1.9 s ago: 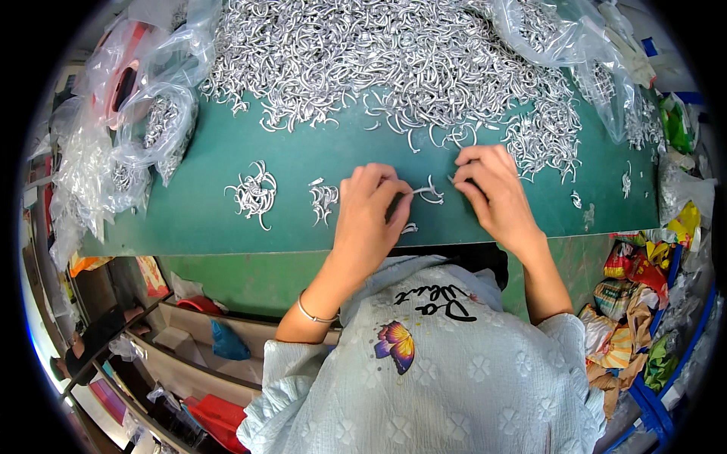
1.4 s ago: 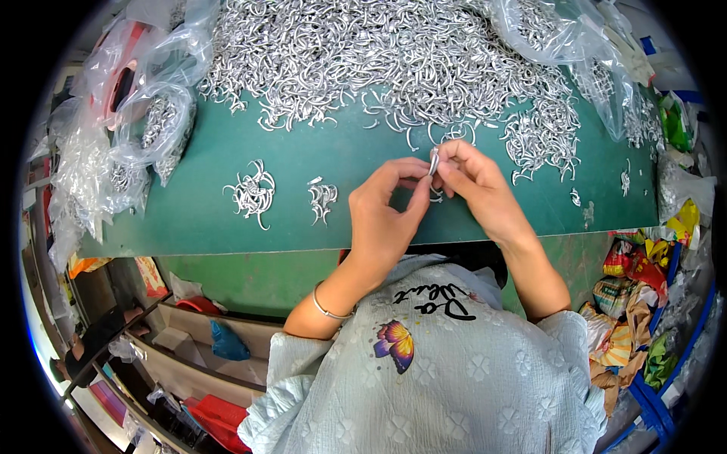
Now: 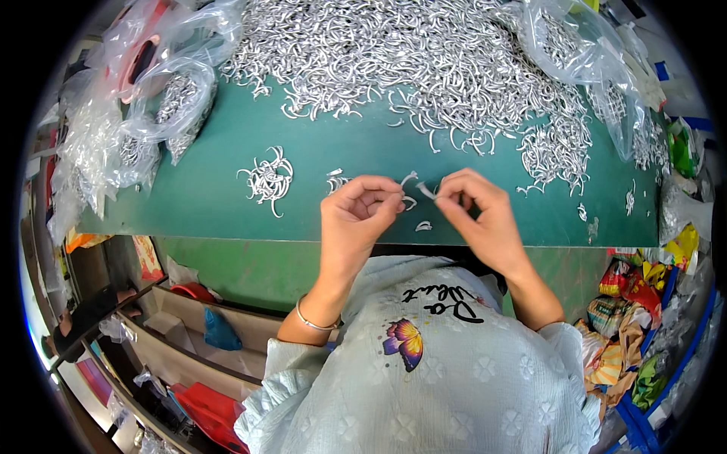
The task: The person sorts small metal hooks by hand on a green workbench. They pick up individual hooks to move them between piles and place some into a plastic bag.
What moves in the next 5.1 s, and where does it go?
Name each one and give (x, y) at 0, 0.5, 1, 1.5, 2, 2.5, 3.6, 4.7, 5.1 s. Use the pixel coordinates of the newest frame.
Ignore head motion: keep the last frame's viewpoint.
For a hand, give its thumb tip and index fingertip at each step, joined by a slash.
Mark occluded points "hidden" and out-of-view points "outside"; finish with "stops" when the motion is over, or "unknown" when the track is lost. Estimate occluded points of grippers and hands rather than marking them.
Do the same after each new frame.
curved silver hook: (408, 177) (272, 174) hidden hidden hidden hidden hidden hidden hidden
short silver hook piece: hidden hidden hidden hidden (375, 128) (380, 118) (424, 189) (353, 190) hidden
short silver hook piece: hidden hidden hidden hidden (438, 120) (472, 118) (430, 184) (452, 182) (459, 182)
left hand: (394, 200)/(392, 185) (271, 181)/(266, 172) (295, 182)/(297, 166) (384, 143)/(391, 113) (369, 129)/(376, 117) (377, 121)/(375, 110) (422, 193)/(427, 165) (372, 208)/(369, 188) (398, 215)/(401, 199)
right hand: (439, 201)/(441, 197) (304, 163)/(303, 159) (459, 142)/(459, 121) (471, 147)/(469, 134) (442, 131)/(442, 122) (470, 117)/(469, 115) (435, 186)/(430, 176) (406, 180)/(404, 170) (463, 187)/(462, 177)

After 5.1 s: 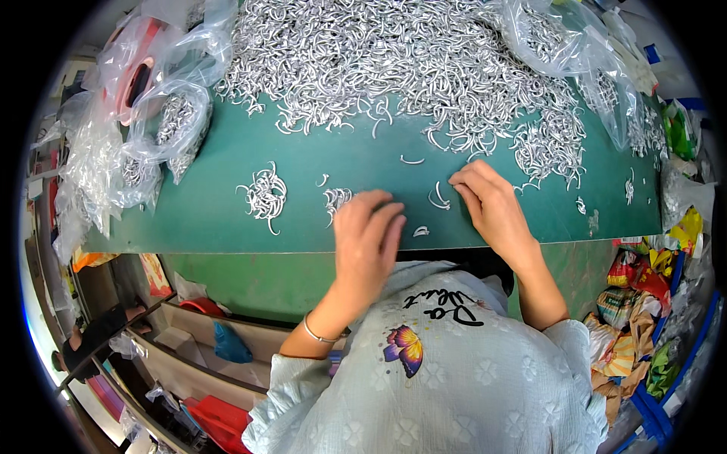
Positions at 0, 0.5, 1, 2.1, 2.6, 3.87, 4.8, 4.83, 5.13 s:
short silver hook piece: (453, 185) (462, 182) (446, 194) (465, 201) (468, 201) (455, 193) (577, 204) (576, 203) hidden
left hand: (396, 223)/(396, 207) (404, 219)/(411, 201) (406, 213)/(411, 193) (419, 203)/(433, 181) (441, 233)/(443, 220) (326, 213)/(326, 201) (355, 212)/(358, 196) (359, 212)/(362, 196) (382, 214)/(389, 196)
right hand: (458, 190)/(457, 180) (460, 189)/(460, 173) (451, 184)/(449, 175) (465, 205)/(460, 191) (466, 205)/(464, 192) (456, 193)/(449, 192) (586, 204)/(585, 194) (585, 204)/(584, 193) (545, 206)/(547, 183)

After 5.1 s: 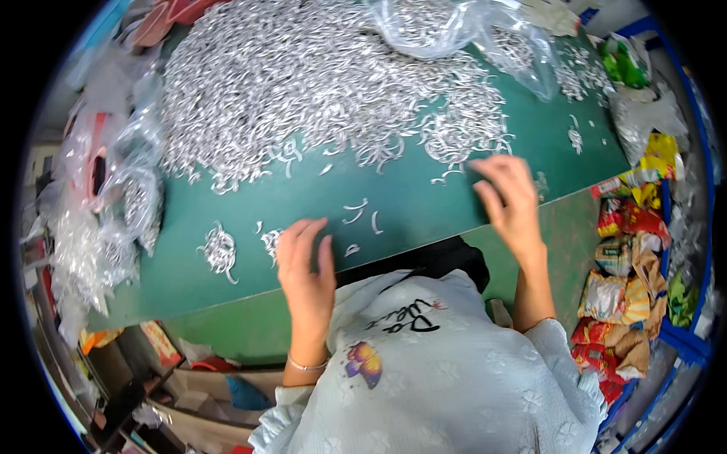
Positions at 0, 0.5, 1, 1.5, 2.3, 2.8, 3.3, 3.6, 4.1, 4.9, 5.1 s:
small silver hook pieces: (352, 250) (352, 250) (352, 250) (352, 250) (526, 173) hidden hidden hidden hidden hidden hidden
short silver hook piece: (326, 169) (326, 169) (326, 169) (326, 169) (326, 169) (326, 169) (326, 169) (326, 169) (338, 182) (358, 204) (363, 211)
few curved silver hooks: (361, 215) (369, 218) (390, 265) (396, 270) (405, 279) hidden hidden hidden hidden hidden hidden
handful of silver hooks: hidden hidden hidden hidden hidden hidden hidden (463, 130) (441, 138) (330, 130) (351, 140)
left hand: (320, 241)/(319, 224) (390, 288)/(397, 273) (373, 238)/(403, 237) (381, 247)/(403, 245) (403, 259)/(420, 258) (556, 198)/(553, 169) (462, 166)/(471, 151) (437, 200)/(448, 166) (356, 200)/(352, 170) (357, 208)/(359, 197) (364, 218)/(365, 205)
right hand: (483, 187)/(474, 164) (382, 228)/(380, 213) (393, 262)/(385, 246) (373, 264)/(364, 247) (531, 178)/(533, 170) (543, 171)/(525, 157) (580, 129)/(572, 122) (558, 134)/(558, 127) (434, 167)/(449, 111) (322, 136)/(309, 120) (380, 184)/(344, 120)

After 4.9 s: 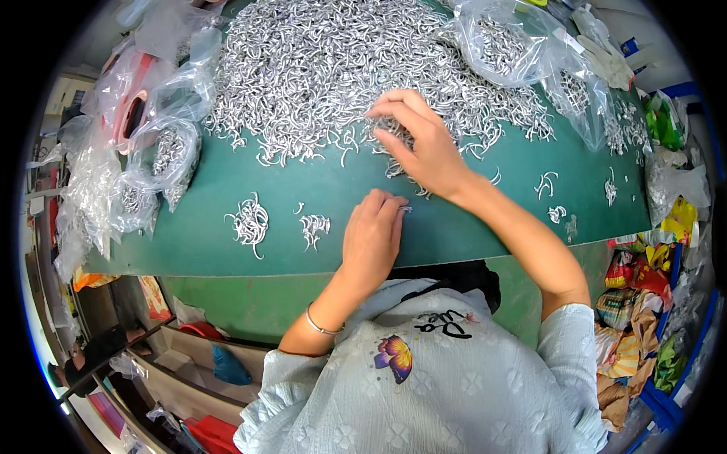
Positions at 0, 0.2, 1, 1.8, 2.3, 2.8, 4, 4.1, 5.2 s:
short silver hook piece: (407, 209) (411, 217) (420, 223) (391, 204) (401, 207) (394, 209) (397, 214) (400, 216) (401, 220)
handful of silver hooks: (392, 131) (409, 144) (392, 96) hidden hidden hidden hidden hidden hidden
handful of silver hooks: hidden hidden hidden (467, 159) (420, 130) hidden hidden hidden hidden
handful of silver hooks: hidden hidden hidden hidden hidden hidden (472, 172) (472, 172) (510, 132)
left hand: (399, 212)/(403, 201) (405, 222)/(409, 210) (414, 226)/(419, 218) (385, 210)/(389, 198) (396, 214)/(400, 202) (388, 216)/(393, 204) (393, 221)/(397, 209) (393, 221)/(397, 212) (394, 227)/(398, 215)
right hand: (383, 134)/(375, 116) (425, 194)/(408, 124) (373, 109)/(383, 73) (482, 159)/(477, 145) (413, 153)/(419, 112) (433, 166)/(428, 161) (501, 108)/(488, 97) (502, 108)/(488, 96) (523, 113)/(514, 102)

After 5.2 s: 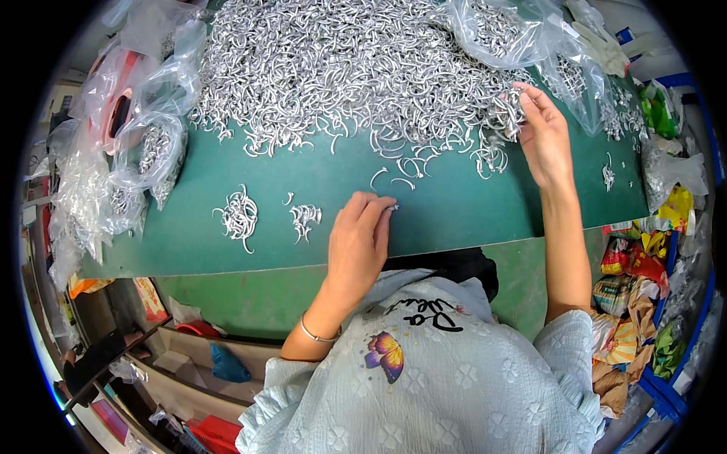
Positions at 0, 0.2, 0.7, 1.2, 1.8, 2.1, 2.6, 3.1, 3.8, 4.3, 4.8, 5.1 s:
short silver hook piece: (394, 208) (395, 207) (391, 205) (387, 205) (383, 200) stops
left hand: (387, 215)/(391, 202) (388, 216)/(391, 203) (384, 213)/(388, 201) (378, 212)/(382, 196) (391, 215)/(397, 194) (430, 241)/(437, 223) (426, 241)/(430, 231) (431, 247)/(434, 230) (431, 254)/(437, 233) (429, 257)/(431, 237) (432, 253)/(436, 233) (433, 257)/(438, 232)
right hand: (518, 96)/(508, 85) (524, 94)/(517, 76) (463, 182)/(463, 146) (444, 242)/(440, 216) (488, 183)/(490, 178) (461, 220)/(464, 207) (483, 188)/(490, 184) (454, 215)/(461, 208) (475, 192)/(476, 175) (447, 208)/(450, 195) (454, 192)/(459, 182) (447, 208)/(447, 198)

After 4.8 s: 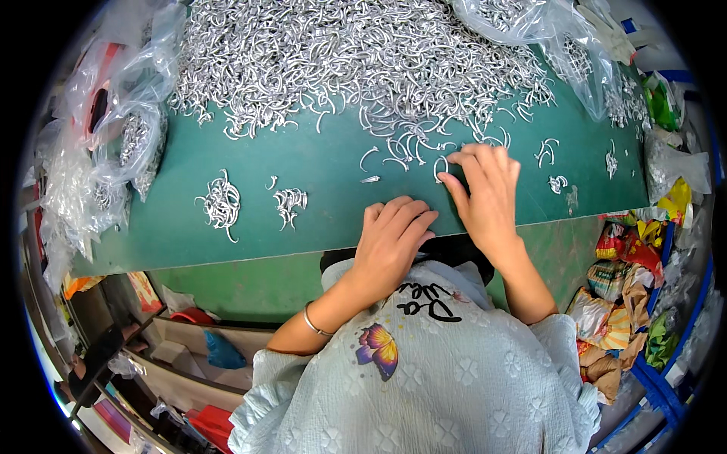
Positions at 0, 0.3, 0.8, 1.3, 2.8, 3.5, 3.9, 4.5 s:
small bunch of silver hooks: hidden hidden (424, 221) (429, 224) (402, 221) (408, 212) (411, 207) (415, 209)
left hand: (426, 238)/(431, 218) (427, 243)/(433, 217) (427, 239)/(429, 202) (428, 240)/(432, 214) (408, 235)/(400, 200) (411, 235)/(415, 201) (408, 234)/(409, 210) (406, 236)/(414, 217)
right hand: (450, 174)/(455, 163) (442, 191)/(442, 180) (443, 186)/(443, 174) (436, 160)/(437, 151) (419, 178)/(413, 157) (394, 163)/(379, 146) (418, 184)/(418, 178) (418, 178)/(416, 169)

